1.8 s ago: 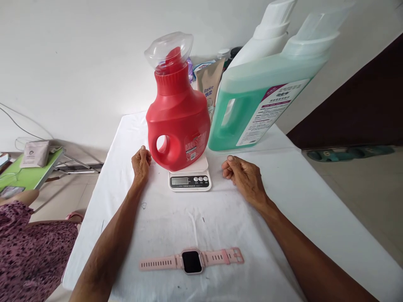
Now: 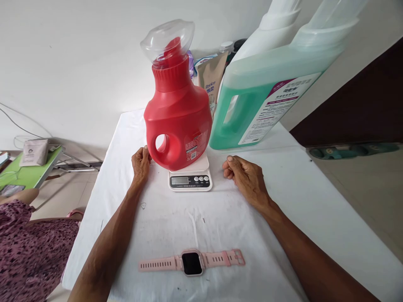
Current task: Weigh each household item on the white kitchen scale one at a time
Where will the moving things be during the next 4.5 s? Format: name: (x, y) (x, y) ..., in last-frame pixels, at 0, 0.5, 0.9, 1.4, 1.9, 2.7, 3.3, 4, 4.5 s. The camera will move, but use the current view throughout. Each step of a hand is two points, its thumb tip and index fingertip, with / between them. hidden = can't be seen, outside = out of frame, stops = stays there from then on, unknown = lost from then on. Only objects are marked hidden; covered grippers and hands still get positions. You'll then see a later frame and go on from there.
red detergent bottle: (178, 117) (178, 117) (178, 117) (176, 121) (191, 117) (289, 128) (294, 121) (296, 117) (296, 117)
left hand: (149, 145)/(146, 160) (149, 145)/(147, 160) (132, 132)/(144, 144) (159, 120)/(157, 146) (183, 120)/(154, 146) (293, 124)/(251, 145) (295, 122)/(255, 137) (208, 96)/(195, 91) unknown
right hand: (228, 154)/(224, 171) (228, 155)/(224, 171) (234, 155)/(230, 173) (240, 183)/(257, 201) (242, 192)/(247, 210) (244, 202)/(245, 220) (240, 198)/(253, 217) (219, 184)/(235, 199) (218, 182)/(235, 198)

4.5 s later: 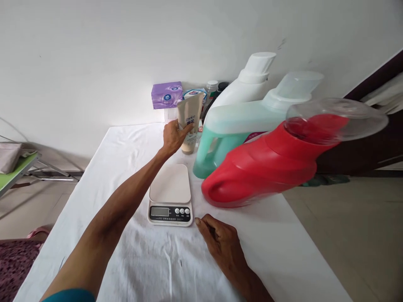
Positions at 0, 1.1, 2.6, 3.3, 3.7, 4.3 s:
beige conditioner tube: hidden (162, 160) (165, 151) stops
right hand: (197, 219)/(212, 238) (175, 251)/(194, 267) (142, 271)/(153, 269) (142, 268)/(153, 269) stops

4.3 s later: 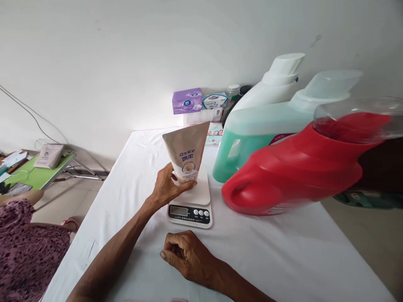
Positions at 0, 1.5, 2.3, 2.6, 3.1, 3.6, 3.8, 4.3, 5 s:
beige conditioner tube: (187, 154) hidden (142, 111) stops
pack of wet wipes: (215, 134) (215, 134) (215, 134) (210, 134) (184, 139) (191, 170) (192, 176) (186, 178) (186, 178)

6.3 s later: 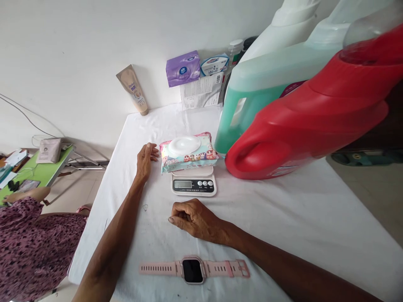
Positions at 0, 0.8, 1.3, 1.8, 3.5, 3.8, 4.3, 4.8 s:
pack of wet wipes: (188, 152) (186, 146) (157, 113) (158, 108) stops
purple tissue pack: (183, 68) (183, 68) (183, 68) (183, 68) hidden (182, 141) (189, 153) (188, 152)
left hand: (149, 143)/(156, 147) (183, 163)/(173, 140) (158, 121)/(146, 114) (161, 116)/(150, 105) unknown

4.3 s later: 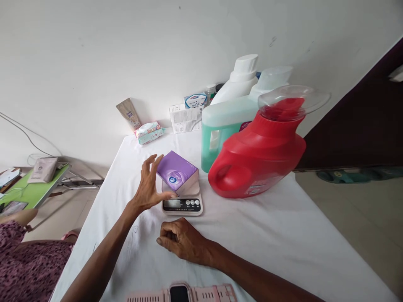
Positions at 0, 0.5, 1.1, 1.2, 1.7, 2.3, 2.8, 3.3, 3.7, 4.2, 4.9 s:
purple tissue pack: (178, 173) (176, 172) (176, 172) (176, 172) (176, 172) (176, 172) (178, 170) (146, 121) (148, 116) (150, 118) (147, 120)
left hand: (174, 191)/(163, 156) (141, 164)/(151, 166) (149, 165)/(155, 166) (149, 164)/(155, 167) (147, 164)/(155, 166) (169, 179)/(154, 153) (183, 187)/(165, 155) (153, 126)/(134, 119) (161, 119)/(138, 114) (156, 123)/(139, 114) (207, 107)/(199, 94)

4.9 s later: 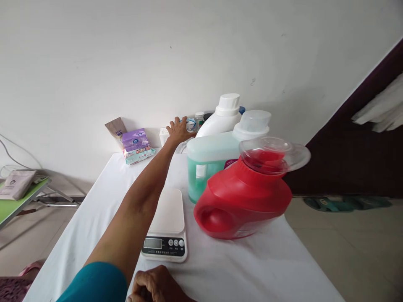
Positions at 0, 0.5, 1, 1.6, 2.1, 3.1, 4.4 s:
white and blue soap box: (190, 124) (189, 123) (176, 126) (155, 197) (161, 207) stops
left hand: (195, 134)/(188, 121) (197, 123)/(186, 120) (181, 128)/(168, 122) (157, 208)/(148, 183) (164, 223)/(156, 192) (126, 194)/(132, 197) (131, 196)/(133, 197)

